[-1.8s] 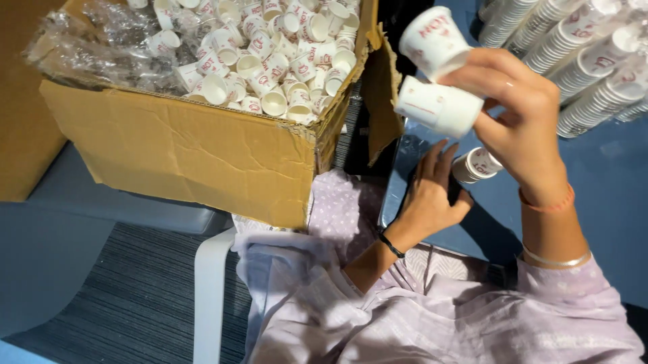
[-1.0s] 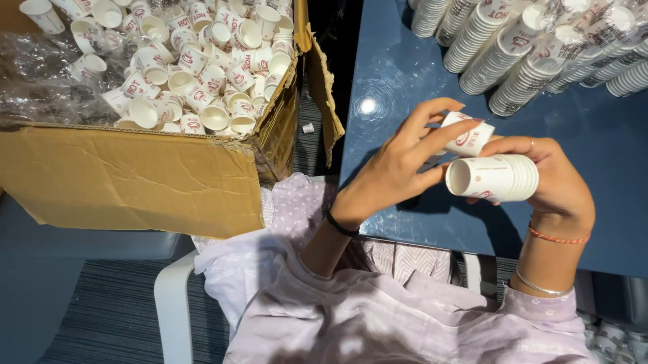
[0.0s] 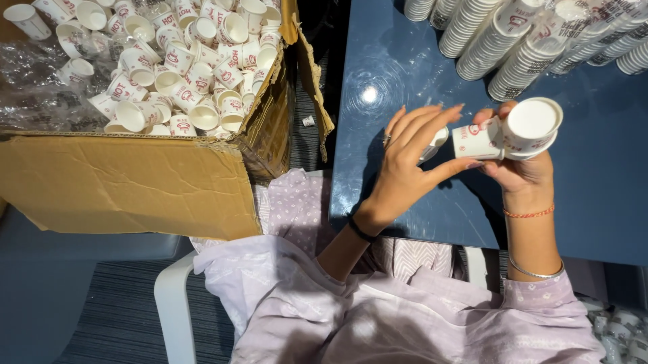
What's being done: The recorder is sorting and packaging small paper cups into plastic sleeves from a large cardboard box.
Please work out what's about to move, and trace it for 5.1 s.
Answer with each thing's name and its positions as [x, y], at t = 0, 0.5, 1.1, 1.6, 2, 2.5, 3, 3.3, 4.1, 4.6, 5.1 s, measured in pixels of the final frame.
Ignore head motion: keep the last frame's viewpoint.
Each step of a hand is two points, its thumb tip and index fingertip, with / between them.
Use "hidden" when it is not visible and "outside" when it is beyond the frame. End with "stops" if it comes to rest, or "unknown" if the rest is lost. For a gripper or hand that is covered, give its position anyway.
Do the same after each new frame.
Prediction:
bunch of white paper cups: [526, 129] [532, 106] [511, 119] [388, 174] [377, 169] [379, 179] [378, 169] [382, 179] [375, 179] [378, 177] [381, 182]
left hand: [473, 164]/[458, 112] [449, 142]/[452, 96] [452, 160]/[429, 104] [399, 198]/[373, 158] [387, 188]/[359, 159] [392, 195]/[365, 163] [390, 189]/[359, 155] [394, 199]/[366, 167] [393, 198]/[365, 166] [393, 200]/[366, 164] [395, 204]/[370, 164]
right hand: [524, 125]/[506, 115] [530, 104]/[516, 99] [512, 112]/[511, 100] [414, 193]/[408, 169] [453, 143]/[478, 135] [392, 193]/[402, 156] [425, 149]/[445, 135] [391, 200]/[398, 166] [399, 194]/[408, 164] [411, 161]/[426, 135] [392, 198]/[400, 162]

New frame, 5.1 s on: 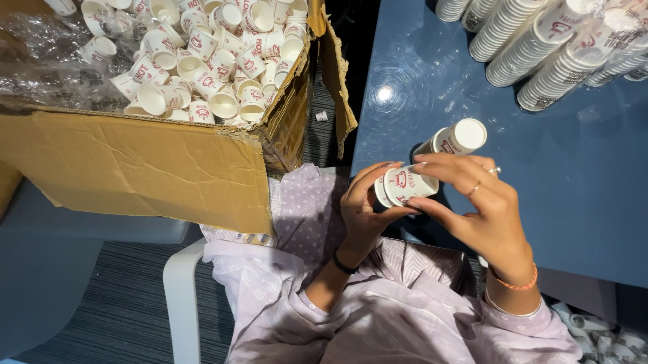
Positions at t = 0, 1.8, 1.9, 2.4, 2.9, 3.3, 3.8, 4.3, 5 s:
bunch of white paper cups: hidden hidden hidden hidden [212, 45] [309, 107] [399, 223] [389, 200] [379, 183]
left hand: [415, 209]/[392, 166] outside [228, 32]/[225, 7] [229, 82]/[234, 63] [226, 56]/[211, 33] [305, 153]/[293, 110] [369, 236]/[388, 206] [360, 214]/[375, 188] [346, 201]/[360, 177]
right hand: [416, 205]/[429, 168] [515, 109]/[530, 84] [510, 107]/[526, 86] [498, 106]/[521, 79] [529, 113]/[559, 84] [513, 179]/[528, 169] [420, 218]/[421, 203] [471, 129]/[479, 114] [409, 219]/[410, 191]

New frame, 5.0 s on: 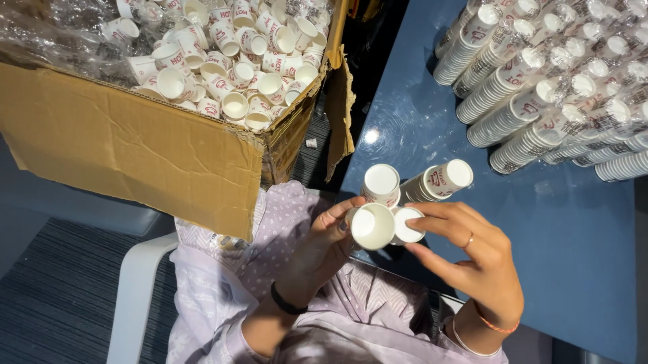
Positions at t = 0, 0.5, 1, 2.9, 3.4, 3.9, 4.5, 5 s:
bunch of white paper cups: [383, 210] [382, 217] [394, 234] hidden hidden hidden hidden hidden
clear plastic sleeve: hidden hidden hidden hidden hidden [281, 23] [477, 213] [593, 248]
left hand: [347, 222]/[360, 202] [359, 231]/[370, 210] [366, 246]/[381, 225] [178, 55]/[148, 30] [119, 28]/[115, 25] outside [365, 166]/[386, 159] [460, 210]/[461, 200]
right hand: [409, 248]/[416, 221] [465, 186]/[484, 172] [417, 235]/[422, 206] unknown

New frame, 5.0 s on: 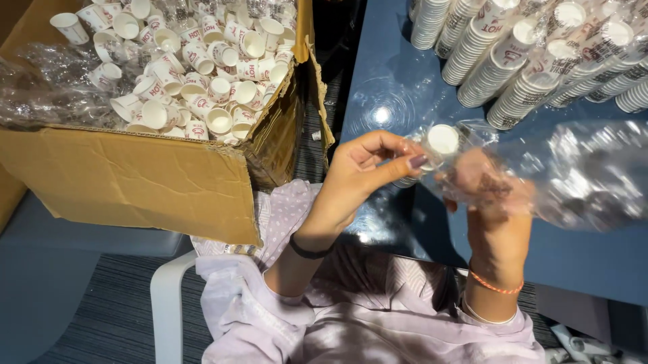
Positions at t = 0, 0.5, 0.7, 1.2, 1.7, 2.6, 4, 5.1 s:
tall stack of paper cups: [428, 155] [428, 155] [428, 155] [428, 155] [405, 158] [392, 143] [375, 138] [379, 134]
clear plastic sleeve: [547, 174] [516, 97] [510, 116] [463, 133] [426, 146] [389, 126] [377, 141] [379, 131]
left hand: [410, 164]/[412, 155] [405, 149]/[408, 135] [398, 159]/[404, 138] [384, 172]/[390, 149] [401, 185]/[391, 129] [400, 171]/[379, 129] [382, 176]/[369, 170] [388, 174]/[374, 155]
right hand: [483, 188]/[465, 173] [467, 153]/[459, 167] [448, 160]/[446, 167] [428, 171]/[429, 173] [418, 177]/[422, 146] [398, 201]/[404, 132] [413, 162]/[416, 158] [399, 173]/[402, 140]

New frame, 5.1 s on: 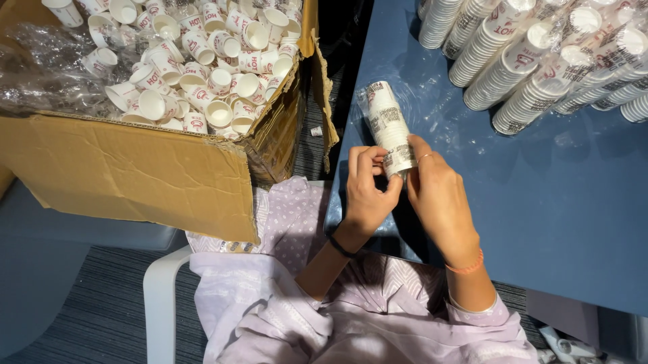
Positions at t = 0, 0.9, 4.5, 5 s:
tall stack of paper cups: [390, 129] [367, 135] hidden hidden
clear plastic sleeve: [390, 126] [368, 135] hidden hidden
bunch of white paper cups: hidden hidden [224, 74] [361, 201]
left hand: [396, 171]/[383, 151] [393, 165]/[355, 130] [238, 79]/[238, 64] [363, 213]/[375, 164]
right hand: [408, 171]/[413, 137] [476, 175]/[579, 156] unknown

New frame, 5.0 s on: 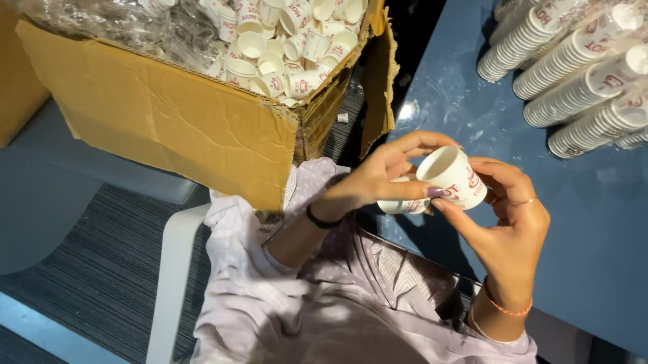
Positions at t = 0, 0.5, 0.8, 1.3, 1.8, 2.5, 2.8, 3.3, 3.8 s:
bunch of white paper cups: [435, 184] [419, 172] [427, 183] [420, 182] [432, 189] [406, 203] [405, 201] [409, 201] [487, 174]
white paper cup with red print: [464, 184] [480, 182] [460, 184] stops
left hand: [433, 197]/[455, 150] [411, 171]/[415, 151] [416, 183]/[422, 161] [416, 187]/[418, 160] [422, 194]/[425, 166] [387, 163]/[416, 175] [386, 163]/[414, 177] [391, 165]/[415, 170] [381, 164]/[409, 161]
right hand: [444, 201]/[481, 162] [480, 193]/[500, 166] [456, 200]/[475, 162] [490, 186]/[519, 162] [462, 197]/[483, 164] [465, 194]/[474, 165] [467, 191]/[477, 167] [421, 227]/[411, 192] [479, 188]/[493, 153]

